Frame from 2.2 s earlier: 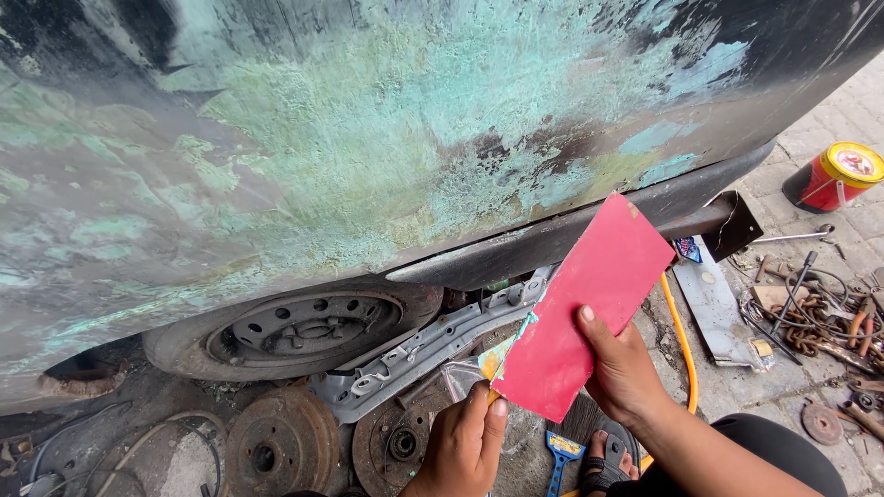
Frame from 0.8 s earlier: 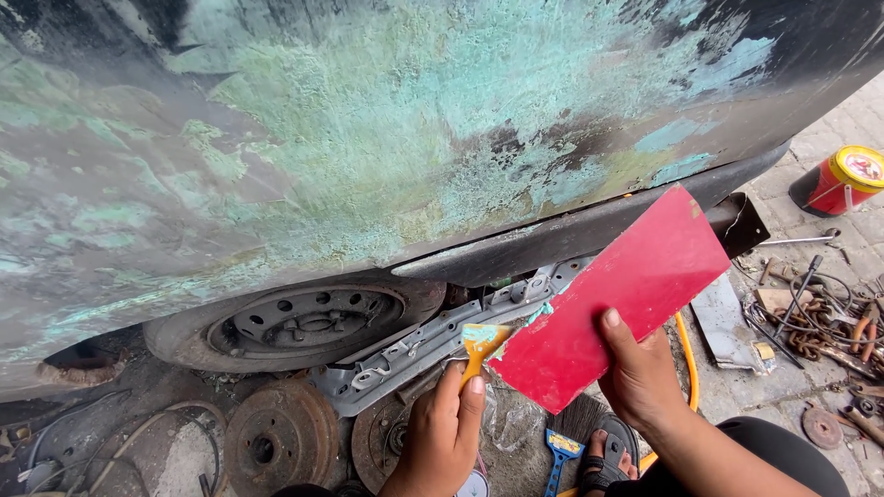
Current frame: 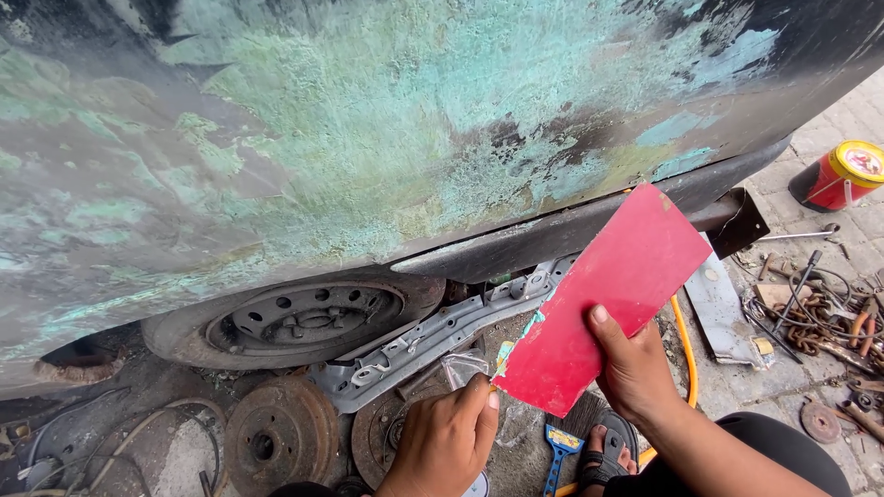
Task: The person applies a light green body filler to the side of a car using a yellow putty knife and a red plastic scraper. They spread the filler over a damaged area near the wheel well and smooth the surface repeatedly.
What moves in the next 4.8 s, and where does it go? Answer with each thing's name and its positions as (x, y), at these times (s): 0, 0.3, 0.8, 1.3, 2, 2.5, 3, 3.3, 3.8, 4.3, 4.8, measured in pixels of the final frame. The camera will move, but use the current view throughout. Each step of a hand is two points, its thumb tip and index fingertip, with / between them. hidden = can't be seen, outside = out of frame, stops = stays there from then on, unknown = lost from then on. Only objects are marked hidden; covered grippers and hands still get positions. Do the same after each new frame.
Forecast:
yellow putty knife: (495, 377) (497, 378) (510, 370) (481, 355) (494, 363) (501, 369) (502, 360) (471, 344) (479, 353) (480, 359) (486, 365)
red plastic scraper: (602, 300) (606, 299) (637, 275) (623, 282) (612, 287) (609, 292) (655, 266) (653, 391) (606, 406) stops
left hand: (493, 402)/(480, 411) (494, 399)/(483, 406) (502, 394)/(495, 408) (477, 380)/(469, 395) (491, 388)/(485, 390) (494, 394)/(483, 401) (496, 380)/(498, 398) (468, 367)/(477, 388) (475, 372)/(484, 395) (477, 380)/(479, 404) (481, 384)/(476, 410)
right hand: (598, 310)/(590, 286) (600, 311)/(594, 287) (638, 286)/(629, 262) (612, 297)/(614, 272) (604, 297)/(600, 275) (603, 298)/(594, 281) (640, 286)/(642, 266) (590, 361)/(592, 349) (569, 447)/(550, 363) (569, 393)/(545, 364) (573, 444)/(548, 361)

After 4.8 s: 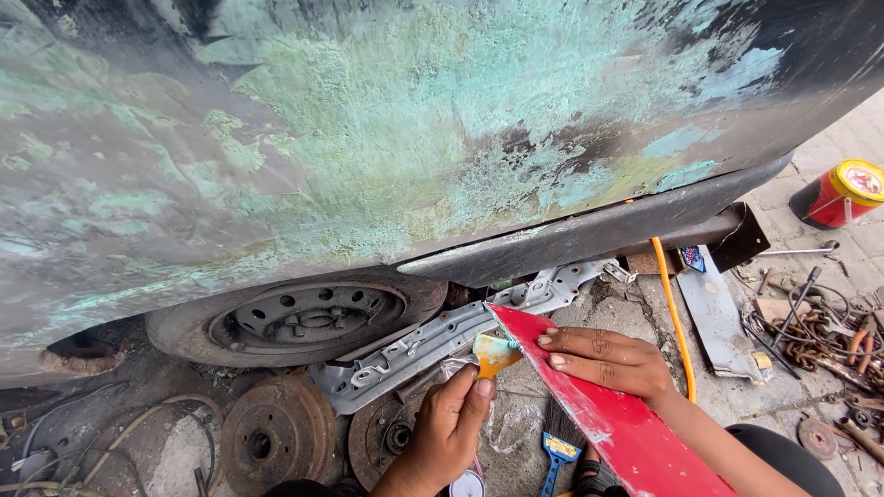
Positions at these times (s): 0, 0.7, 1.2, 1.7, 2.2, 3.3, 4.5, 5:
yellow putty knife: (490, 366) (472, 352) (476, 351) (478, 350) (493, 361) (491, 358) (523, 391) (458, 339)
red plastic scraper: (612, 410) (663, 298) (663, 291) (658, 317) (639, 346) (684, 361) (637, 385) (652, 277)
left hand: (485, 385)/(479, 411) (466, 372)/(489, 389) (469, 370)/(480, 388) (474, 367)/(469, 396) (486, 378)/(475, 405) (479, 374)/(484, 402) (512, 401)/(482, 429) (443, 360)/(473, 360)
right hand: (577, 446)/(554, 363) (627, 319)/(636, 336) (631, 316)/(628, 298) (611, 337)/(599, 331) (578, 358)/(564, 346) (675, 367)/(627, 346) (647, 376)/(584, 373) (621, 318)/(628, 282)

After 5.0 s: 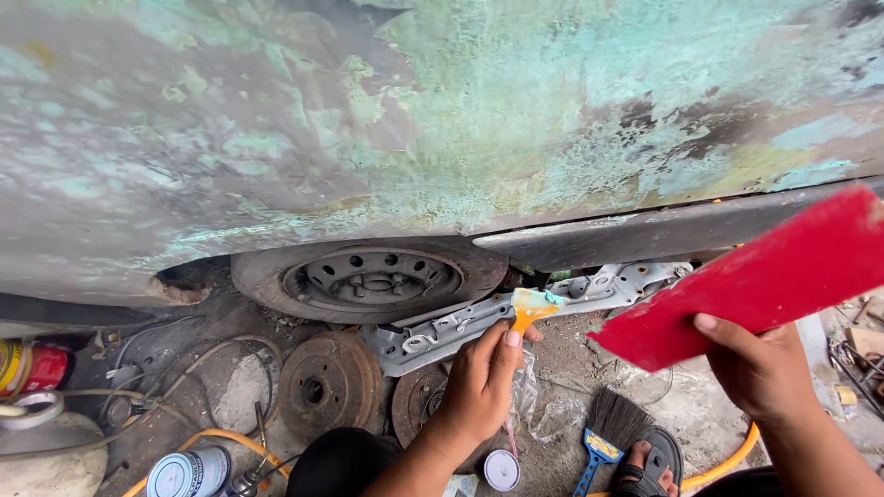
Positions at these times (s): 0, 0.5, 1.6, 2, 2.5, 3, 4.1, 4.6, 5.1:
yellow putty knife: (525, 318) (537, 336) (553, 356) (549, 351) (524, 320) (541, 332) (541, 344) (649, 149) outside
red plastic scraper: (746, 280) (633, 327) (641, 319) (646, 318) (734, 296) (685, 411) (685, 384) (710, 384) (723, 409)
left hand: (508, 336)/(537, 341) (526, 348)/(553, 362) (544, 370)/(552, 341) (542, 360)/(543, 336) (513, 332)/(513, 310) (537, 349)/(528, 323) (538, 360)/(530, 337) (596, 200)/(609, 136) outside
right hand: (702, 320)/(715, 283) (630, 347)/(620, 322) (640, 339)/(622, 313) (646, 340)/(624, 312) (699, 330)/(697, 297) (654, 388)/(647, 360) (668, 361)/(646, 320) (692, 350)/(675, 324) (707, 379)/(692, 342)

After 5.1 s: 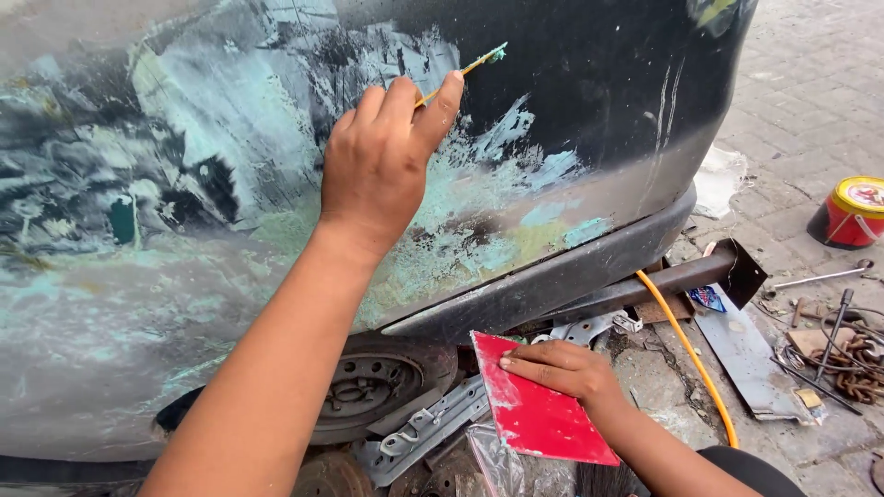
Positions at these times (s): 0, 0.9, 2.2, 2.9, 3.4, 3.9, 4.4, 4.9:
yellow putty knife: (463, 72) (443, 94) (292, 228) (257, 209) (254, 220) (212, 218) (207, 237) (267, 318)
red plastic scraper: (537, 405) (539, 410) (494, 76) (464, 110) (474, 113) (505, 119) (518, 86) (470, 283)
left hand: (402, 121)/(455, 80) (399, 140)/(446, 99) (270, 284)/(296, 230) (249, 265)/(261, 206) (246, 274)/(255, 220) (207, 271)/(211, 218) (201, 289)/(205, 240) (272, 355)/(243, 313)
right hand: (524, 385)/(505, 361) (528, 386)/(503, 371) (525, 156)/(506, 80) (494, 178)/(480, 114) (499, 189)/(491, 119) (510, 178)/(513, 114) (523, 145)/(524, 82) (464, 285)/(462, 273)

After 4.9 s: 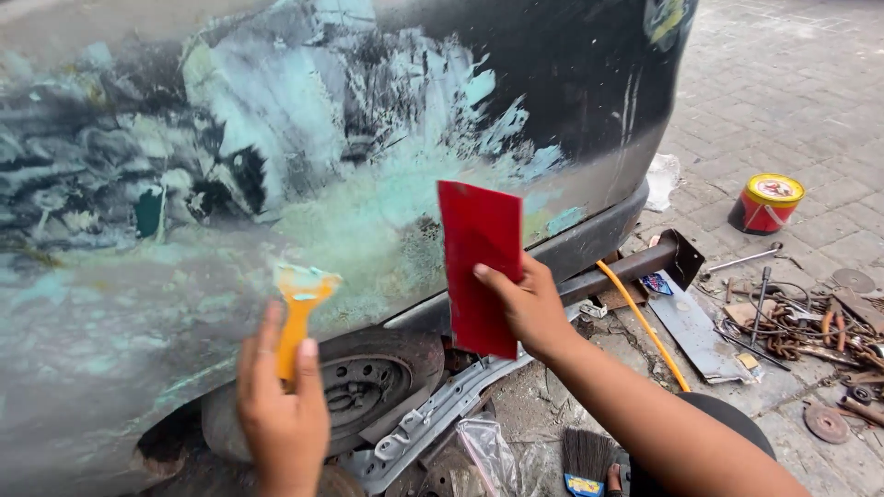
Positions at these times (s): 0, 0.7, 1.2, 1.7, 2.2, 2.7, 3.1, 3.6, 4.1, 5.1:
yellow putty knife: (298, 311) (451, 391) (461, 397) (419, 396) (456, 401) (463, 413) (472, 414) (453, 403) (463, 406) (441, 387)
red plastic scraper: (482, 268) (524, 366) (499, 383) (535, 329) (515, 351) (519, 346) (525, 345) (555, 310) (544, 321) (553, 312)
left hand: (306, 346)/(274, 307) (449, 410)/(458, 406) (457, 418)/(471, 415) (419, 417)/(431, 412) (456, 436)/(453, 409) (464, 446)/(456, 421) (472, 447)/(468, 421) (453, 424)/(454, 411) (464, 431)/(459, 412) (433, 406)/(441, 387)
right hand: (479, 269)/(473, 260) (523, 383)/(512, 357) (504, 407)/(492, 384) (534, 338)/(539, 315) (525, 348)/(520, 335) (526, 342)/(520, 327) (530, 341)/(523, 327) (563, 309)/(559, 293) (545, 325)/(543, 310) (558, 318)/(559, 295)

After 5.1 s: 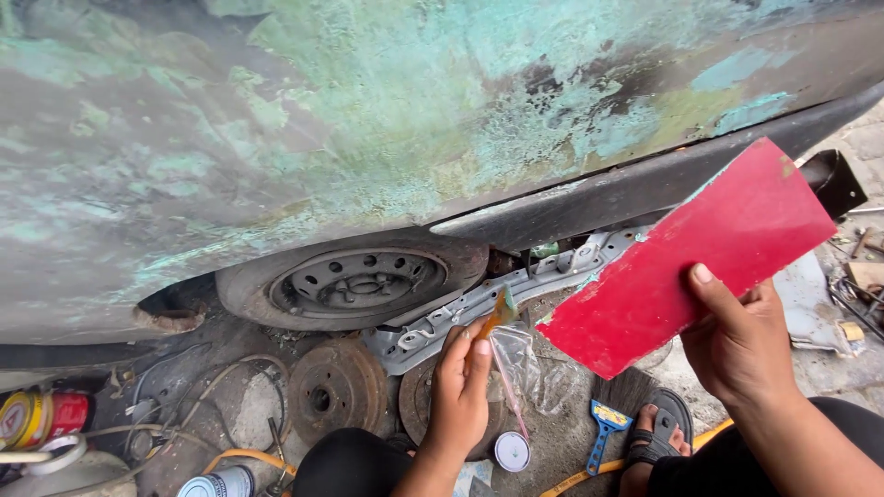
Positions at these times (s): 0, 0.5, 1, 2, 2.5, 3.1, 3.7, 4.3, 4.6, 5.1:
yellow putty knife: (493, 320) (495, 331) (512, 343) (519, 346) (515, 356) (521, 354) (495, 336) (521, 351) (521, 360) (525, 358)
red plastic scraper: (687, 260) (659, 276) (651, 273) (655, 274) (628, 293) (620, 292) (636, 291) (630, 286) (631, 296) (646, 278)
left hand: (481, 345)/(491, 317) (501, 357)/(507, 361) (512, 369)/(520, 360) (515, 368)/(515, 386) (508, 376)/(523, 382) (515, 374)/(508, 396) (494, 359)/(503, 354) (517, 378)/(526, 393) (516, 382)/(519, 391) (519, 382)/(520, 367)
right hand: (695, 272)/(702, 236) (669, 284)/(677, 250) (662, 273)/(667, 243) (674, 272)/(673, 247) (650, 274)/(642, 256) (644, 281)/(635, 259) (656, 277)/(650, 256) (651, 276)/(647, 253) (649, 275)/(639, 256) (656, 271)/(657, 242)

